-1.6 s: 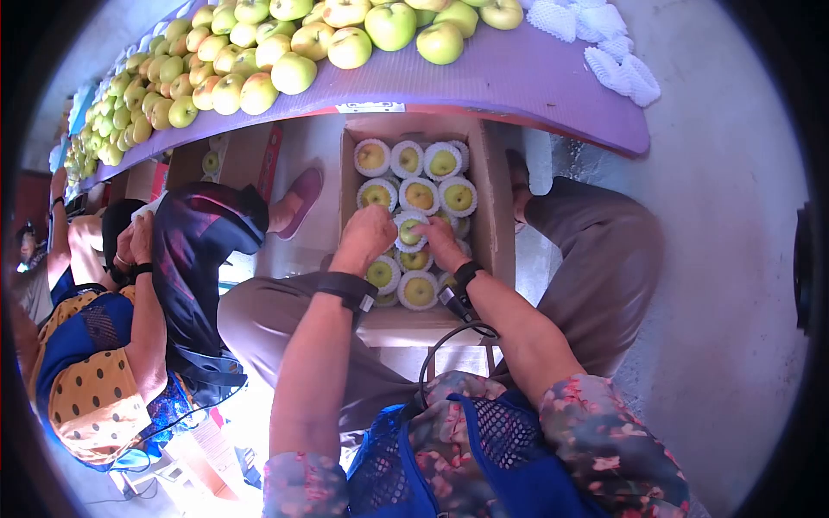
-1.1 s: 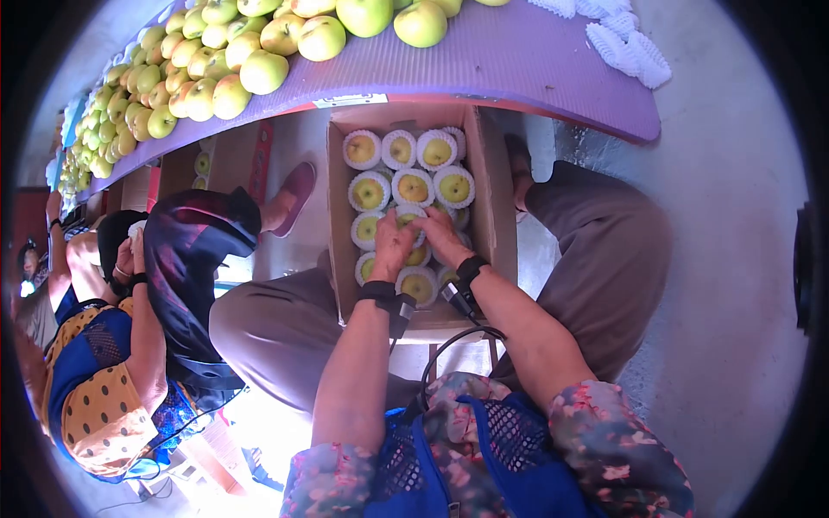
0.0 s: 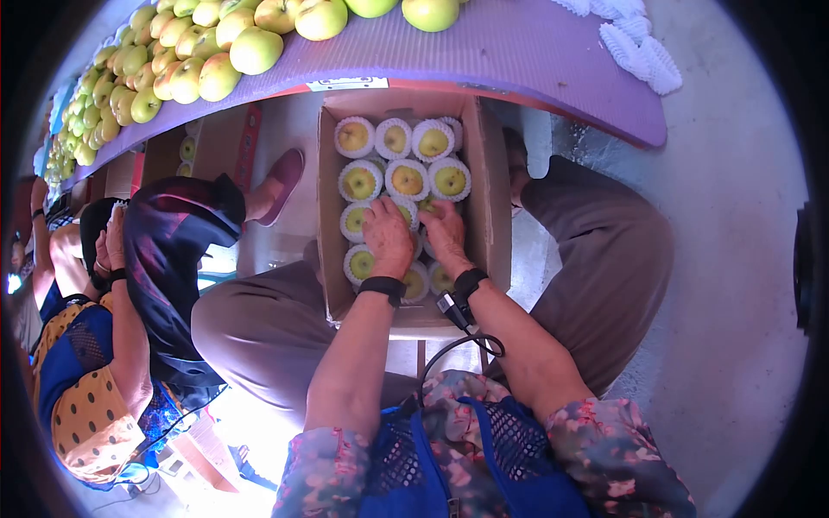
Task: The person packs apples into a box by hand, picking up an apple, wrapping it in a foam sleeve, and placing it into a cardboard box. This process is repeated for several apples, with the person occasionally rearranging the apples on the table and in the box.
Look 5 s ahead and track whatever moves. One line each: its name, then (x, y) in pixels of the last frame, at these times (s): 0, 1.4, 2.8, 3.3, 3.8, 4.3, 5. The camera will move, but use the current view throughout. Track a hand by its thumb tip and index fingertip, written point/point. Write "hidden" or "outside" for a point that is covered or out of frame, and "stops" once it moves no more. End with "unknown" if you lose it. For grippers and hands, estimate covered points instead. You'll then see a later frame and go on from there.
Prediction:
white foam net sleeve: (622, 49) (622, 49) (622, 49) (618, 43) (415, 57) (351, 121) (377, 142)
left hand: (402, 229)/(386, 203) (340, 196)/(321, 158) (363, 225)/(354, 182) (368, 232)/(358, 190) (381, 171)/(334, 92) (335, 128)/(321, 101) (352, 167)/(341, 138)
right hand: (419, 215)/(432, 204) (405, 243)/(397, 200) (463, 136)/(468, 126) (593, 52)/(616, 56) (464, 131)/(447, 83) (368, 158)/(378, 107) (378, 153)/(370, 132)

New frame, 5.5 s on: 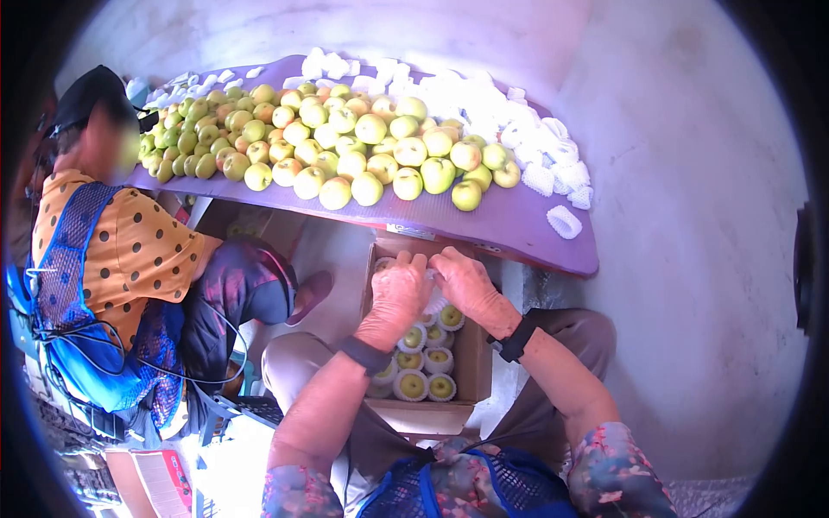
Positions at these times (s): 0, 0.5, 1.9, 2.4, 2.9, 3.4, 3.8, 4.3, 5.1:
white foam net sleeve: (426, 281) (405, 269) (389, 255) (396, 265) (413, 264) (431, 265) (440, 249) (455, 247) (436, 236)
yellow apple with red blush: (407, 184) (407, 184) (423, 227) (413, 266) (419, 255) (427, 255) (422, 253) (425, 256) (411, 246)
left hand: (427, 278)/(419, 268) (397, 260)/(390, 252) (380, 243)/(366, 235) (393, 247)/(381, 249) (417, 249)/(398, 240) (426, 242)/(422, 236) (428, 234)/(417, 223) (449, 255)/(426, 217) (428, 244)/(406, 226)
right hand: (438, 276)/(435, 266) (425, 214)/(429, 193) (431, 229)/(425, 209) (421, 266)/(409, 251) (419, 256)/(419, 238) (430, 252)/(426, 229) (449, 237)/(432, 234) (454, 247)/(436, 239) (431, 257)/(428, 222)

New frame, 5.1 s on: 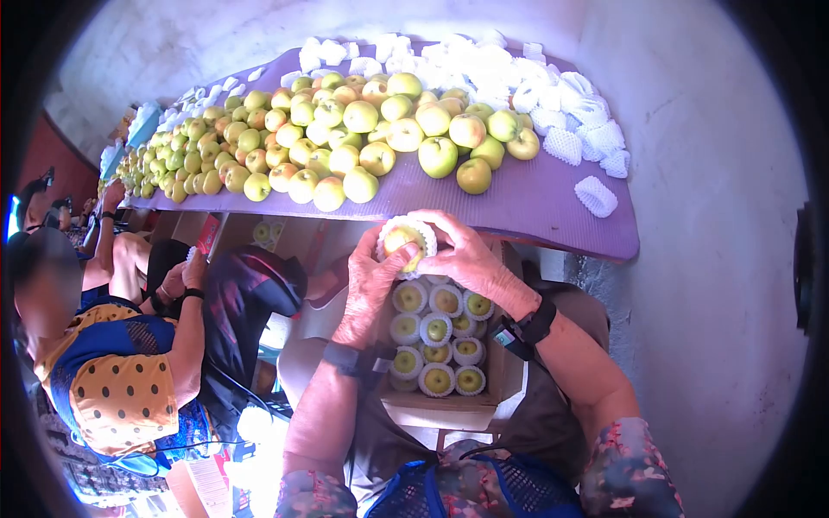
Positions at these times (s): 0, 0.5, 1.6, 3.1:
left hand: (414, 247)/(397, 225) (390, 232)/(397, 229) (403, 263)/(389, 224) (422, 267)/(403, 229)
right hand: (420, 260)/(415, 220) (418, 249)/(420, 207) (420, 252)/(416, 210) (416, 251)/(415, 237)

